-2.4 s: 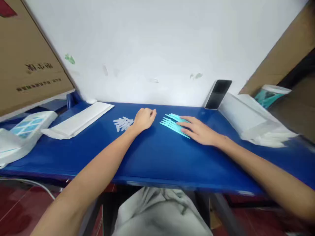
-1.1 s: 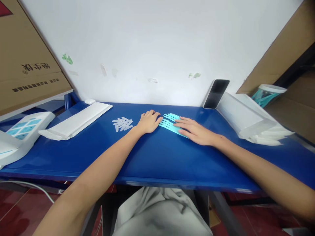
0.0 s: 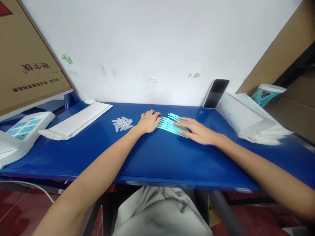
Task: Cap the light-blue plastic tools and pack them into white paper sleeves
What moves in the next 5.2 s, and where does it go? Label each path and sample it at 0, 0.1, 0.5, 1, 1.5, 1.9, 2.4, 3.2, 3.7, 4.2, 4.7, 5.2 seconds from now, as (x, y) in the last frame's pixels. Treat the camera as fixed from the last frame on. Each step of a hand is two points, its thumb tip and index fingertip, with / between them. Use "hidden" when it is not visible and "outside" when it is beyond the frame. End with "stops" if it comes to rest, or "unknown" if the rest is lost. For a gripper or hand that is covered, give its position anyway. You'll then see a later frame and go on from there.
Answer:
pair of light-blue plastic tools: (178, 119) (178, 119) (177, 119) (178, 119) (178, 118) (178, 118) (179, 118) (181, 118) (185, 116) (188, 114) stops
right hand: (179, 133)/(172, 126) (179, 133)/(172, 126) (182, 128)/(174, 121) (183, 128)/(177, 125) (180, 131)/(174, 126) (182, 128)/(176, 123) (177, 132)/(172, 123) (181, 126)/(176, 121) (183, 124)/(178, 118) (185, 121)/(180, 116) (177, 133)/(171, 122) unknown

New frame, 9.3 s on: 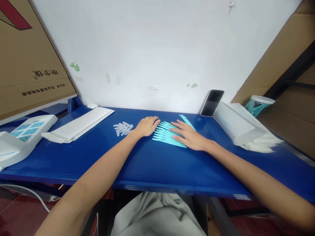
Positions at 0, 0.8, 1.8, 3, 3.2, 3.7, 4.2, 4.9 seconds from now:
light-blue plastic tool: (169, 143) (169, 143) (169, 143) (167, 145) (168, 147) (168, 141) (168, 148) (175, 128)
small translucent cap: hidden hidden hidden (131, 133) (136, 132) (149, 128) (155, 128) (157, 125)
left hand: (160, 120)/(160, 121) (159, 120)/(159, 122) (131, 123)/(134, 123) (132, 134)/(131, 135) (137, 133)/(136, 134) (150, 130)/(146, 132) (155, 130)/(157, 129) (158, 123)/(157, 124)
right hand: (174, 139)/(169, 131) (174, 137)/(170, 131) (174, 145)/(168, 141) (173, 146)/(167, 147) (171, 147)/(174, 150) (172, 145)/(168, 144) (173, 147)/(173, 147) (178, 133)/(181, 136)

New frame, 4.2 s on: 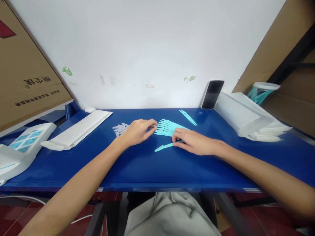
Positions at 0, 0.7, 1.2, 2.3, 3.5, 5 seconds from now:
light-blue plastic tool: (169, 146) (176, 125) (176, 123) (178, 126) (169, 145) (170, 147)
light-blue plastic tool: (169, 135) (169, 135) (169, 135) (169, 135) (169, 135) (174, 120)
small translucent cap: (155, 127) (156, 124) (156, 121) (163, 123) (157, 146) (157, 145)
left hand: (155, 128)/(156, 127) (157, 121)/(156, 122) (156, 121)/(154, 121) (161, 128)/(160, 126) (125, 120)/(122, 123) (146, 118)/(149, 114)
right hand: (174, 145)/(175, 144) (179, 130)/(181, 133) (180, 124)/(181, 127) (180, 128)/(179, 131) (177, 138)/(173, 139) (181, 125)/(179, 126)

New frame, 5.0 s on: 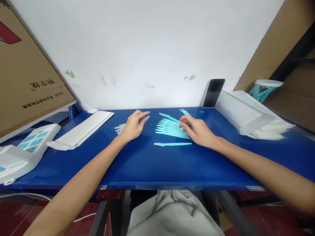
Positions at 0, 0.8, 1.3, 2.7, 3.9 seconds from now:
light-blue plastic tool: (174, 119) (175, 123) (175, 128) (171, 149) (175, 150)
small translucent cap: (146, 117) (159, 124) (162, 126) (163, 155) (161, 152)
left hand: (147, 118)/(150, 114) (158, 125)/(156, 125) (162, 131)/(162, 130) (134, 120)/(133, 121) (135, 125)/(134, 127)
right hand: (181, 124)/(180, 125) (180, 125)/(175, 124) (180, 127)/(175, 126) (174, 146)/(170, 147) (178, 140)/(183, 141)

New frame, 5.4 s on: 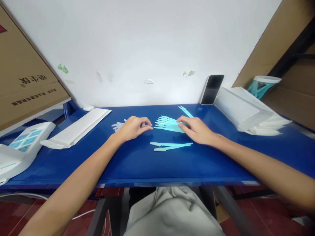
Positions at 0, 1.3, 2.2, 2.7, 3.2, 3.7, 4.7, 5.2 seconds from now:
light-blue plastic tool: (176, 123) (176, 128) (170, 137) (172, 139) stops
light-blue plastic tool: (170, 130) (170, 130) (170, 130) (170, 130) (171, 131) (171, 133) (173, 121) (171, 123)
small translucent cap: (150, 127) (164, 129) (159, 135) (158, 138) stops
small translucent cap: hidden hidden hidden (149, 126) (150, 126) (150, 127) (153, 122) (156, 122)
left hand: (154, 128)/(150, 127) (163, 132)/(152, 138) (135, 119)/(130, 118) (147, 125)/(151, 126) (149, 126)/(150, 127) (149, 126)/(149, 128) (150, 122)/(152, 123) (154, 122)/(154, 122)
right hand: (179, 124)/(177, 125) (177, 129)/(175, 130) (174, 135)/(169, 133) (176, 133)/(172, 131) (177, 132)/(176, 133) (178, 132)/(180, 134) (180, 123)/(175, 121) (179, 124)/(174, 126)

